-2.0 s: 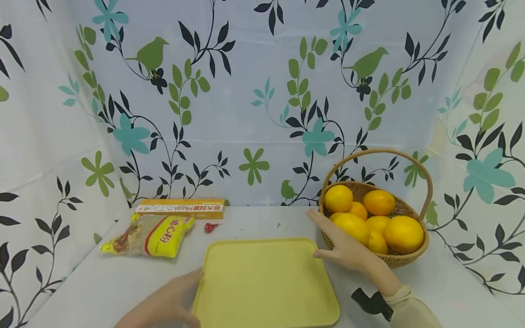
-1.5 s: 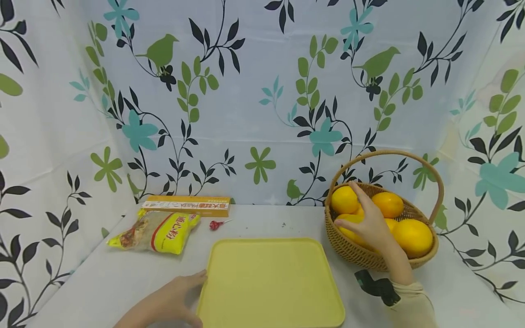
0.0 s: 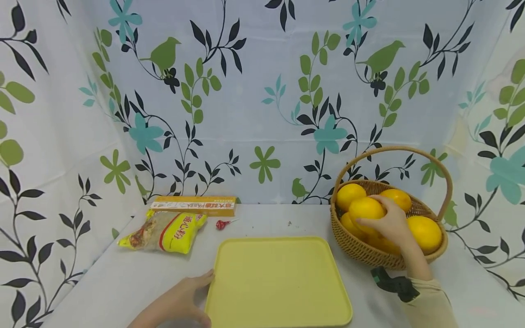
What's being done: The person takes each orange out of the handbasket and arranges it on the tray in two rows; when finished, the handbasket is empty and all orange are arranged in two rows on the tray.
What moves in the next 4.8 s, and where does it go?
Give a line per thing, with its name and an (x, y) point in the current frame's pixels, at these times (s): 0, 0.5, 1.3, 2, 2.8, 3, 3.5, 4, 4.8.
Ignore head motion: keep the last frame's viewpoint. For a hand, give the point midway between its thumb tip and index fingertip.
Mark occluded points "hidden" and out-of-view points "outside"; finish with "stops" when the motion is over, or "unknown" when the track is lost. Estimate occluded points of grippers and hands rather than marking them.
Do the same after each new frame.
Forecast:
orange: (366, 214) (363, 204) (305, 204) (257, 216) (237, 238) (235, 238) stops
right hand: (359, 207) (362, 198) (305, 199) (255, 212) (231, 232) (229, 232) (228, 231) (230, 230) (293, 203)

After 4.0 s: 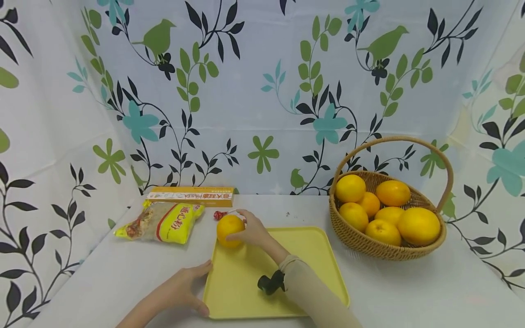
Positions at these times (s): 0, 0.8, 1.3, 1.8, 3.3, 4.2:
right hand: (228, 222) (291, 195) (362, 191) (402, 198) (405, 222) (408, 210)

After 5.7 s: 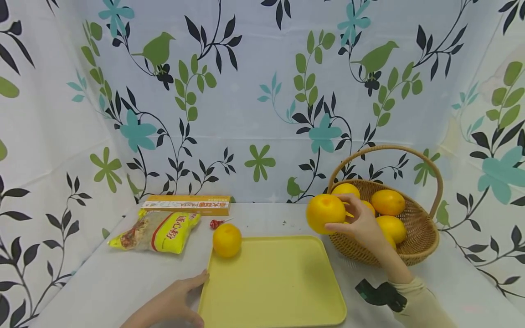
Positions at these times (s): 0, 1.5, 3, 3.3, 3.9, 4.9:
orange: (326, 214) (258, 237) (255, 239) stops
right hand: (328, 211) (255, 230) (251, 233) (252, 234) (261, 229) (294, 202)

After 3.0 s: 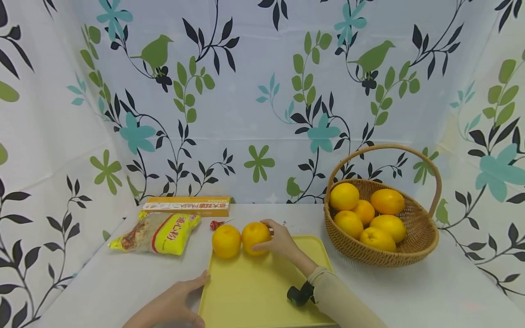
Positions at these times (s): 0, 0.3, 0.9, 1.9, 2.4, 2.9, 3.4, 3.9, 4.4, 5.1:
orange: (345, 198) (345, 198) (345, 198) (345, 198) (345, 198) (345, 198) (343, 197) (347, 194) (355, 189) (337, 212)
right hand: (252, 233) (252, 234) (262, 229) (294, 201) (360, 169) (356, 180) (343, 190) (342, 188) (349, 182) (334, 206)

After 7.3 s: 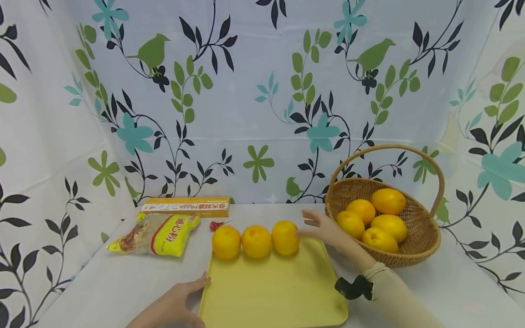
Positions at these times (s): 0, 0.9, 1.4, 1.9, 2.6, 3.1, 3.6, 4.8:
darker orange: (388, 201) (388, 201) (388, 201) (389, 200) (390, 198) (385, 185) (363, 196) (311, 229)
right hand: (295, 220) (373, 180) (382, 175) unknown

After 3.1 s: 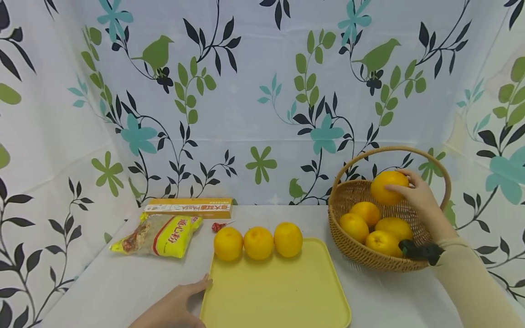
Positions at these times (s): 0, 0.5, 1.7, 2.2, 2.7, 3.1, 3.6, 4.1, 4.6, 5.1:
darker orange: (390, 188) (368, 198) (314, 232) (312, 243) stops
left hand: (207, 301) (207, 301) (204, 308) (198, 310) (197, 305) stops
right hand: (389, 179) (368, 187) (309, 224) (306, 233) (308, 235) (309, 232) (334, 217) (365, 206) (369, 212) (365, 228)

